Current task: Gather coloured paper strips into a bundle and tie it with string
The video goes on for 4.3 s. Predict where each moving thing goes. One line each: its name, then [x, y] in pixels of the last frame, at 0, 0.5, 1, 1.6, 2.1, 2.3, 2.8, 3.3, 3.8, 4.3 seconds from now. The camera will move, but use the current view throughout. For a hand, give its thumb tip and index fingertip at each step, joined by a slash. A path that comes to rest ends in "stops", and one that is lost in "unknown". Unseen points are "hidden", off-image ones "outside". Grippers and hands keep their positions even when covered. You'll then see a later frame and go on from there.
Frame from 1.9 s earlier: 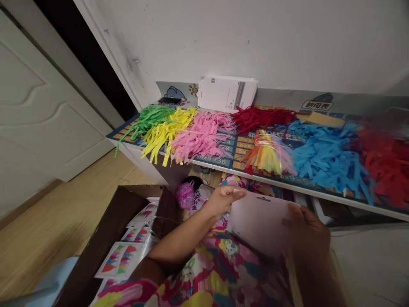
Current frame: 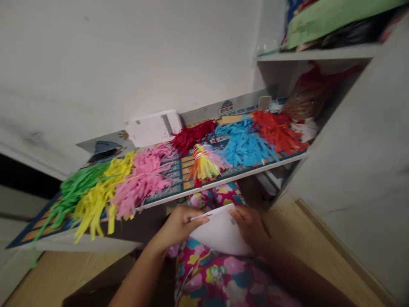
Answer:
white printed card in clear plastic bag: [219, 229] [225, 214] [228, 214] [212, 218] [209, 206] [203, 201] [206, 209] [227, 286] outside outside
glossy tan paper sheet: [230, 119] [230, 119] [230, 119] [230, 119] [230, 119] [226, 116] [213, 95] [225, 182] [177, 228] [176, 229]
left hand: [212, 215]/[204, 229] [210, 200]/[199, 193] [209, 208]/[203, 210] [187, 201]/[191, 194] [192, 194]/[185, 207] [187, 194]/[175, 208] [192, 206]/[192, 216] [188, 287]/[205, 273] outside outside
right hand: [233, 207]/[242, 221] [243, 182]/[238, 187] [244, 181]/[243, 190] [223, 186]/[228, 195] [217, 175]/[217, 180] [232, 114]/[231, 112] [227, 97]/[225, 97] [235, 218]/[216, 221] [213, 221]/[200, 200] unknown

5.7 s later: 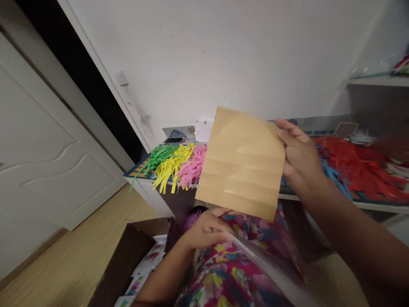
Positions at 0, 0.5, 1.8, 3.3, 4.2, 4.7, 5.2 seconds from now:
white printed card in clear plastic bag: [268, 266] [277, 267] [267, 257] [248, 229] [245, 225] [245, 224] [249, 226]
glossy tan paper sheet: [243, 164] [233, 171] [248, 188] [235, 203] [232, 198] [234, 197] [237, 200]
left hand: [232, 242]/[241, 241] [241, 242]/[246, 242] [223, 240]/[230, 239] [236, 217]/[237, 221] [233, 214]/[234, 220] [234, 214]/[235, 219] [237, 215]/[236, 221]
right hand: [279, 130]/[281, 123] [257, 136]/[257, 131] [288, 209]/[290, 213] [251, 209]/[240, 207] [240, 197]/[238, 200] stops

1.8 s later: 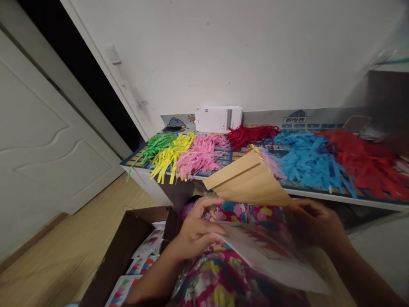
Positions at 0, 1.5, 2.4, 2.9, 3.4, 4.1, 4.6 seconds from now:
white printed card in clear plastic bag: [268, 256] [248, 225] [245, 221] [245, 220] [249, 222] [237, 209] [244, 205]
glossy tan paper sheet: [249, 182] [242, 202] [237, 196] [240, 195] [241, 198] [224, 186] hidden
left hand: [223, 238]/[229, 235] [236, 213]/[237, 217] [233, 209]/[233, 215] [234, 209]/[234, 214] [237, 210]/[236, 216] [222, 197]/[222, 205] [225, 201]/[227, 205]
right hand: [290, 205]/[291, 208] [252, 204]/[241, 202] [241, 192]/[238, 194] stops

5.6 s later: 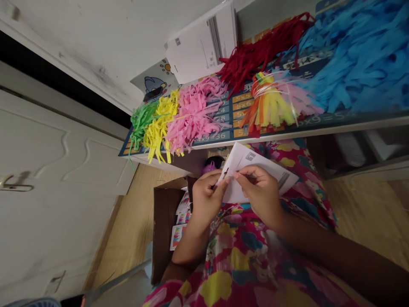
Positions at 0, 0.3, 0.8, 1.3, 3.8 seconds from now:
white printed card in clear plastic bag: [254, 175] [255, 176] [252, 184] [263, 205] [208, 102]
left hand: [229, 177]/[233, 179] [233, 179]/[234, 178] [232, 180]/[233, 182] [245, 190]/[242, 187] unknown
right hand: [234, 172]/[240, 177] [235, 173]/[241, 178] [250, 171]/[254, 151] [249, 172]/[253, 173] [240, 155]/[238, 122]

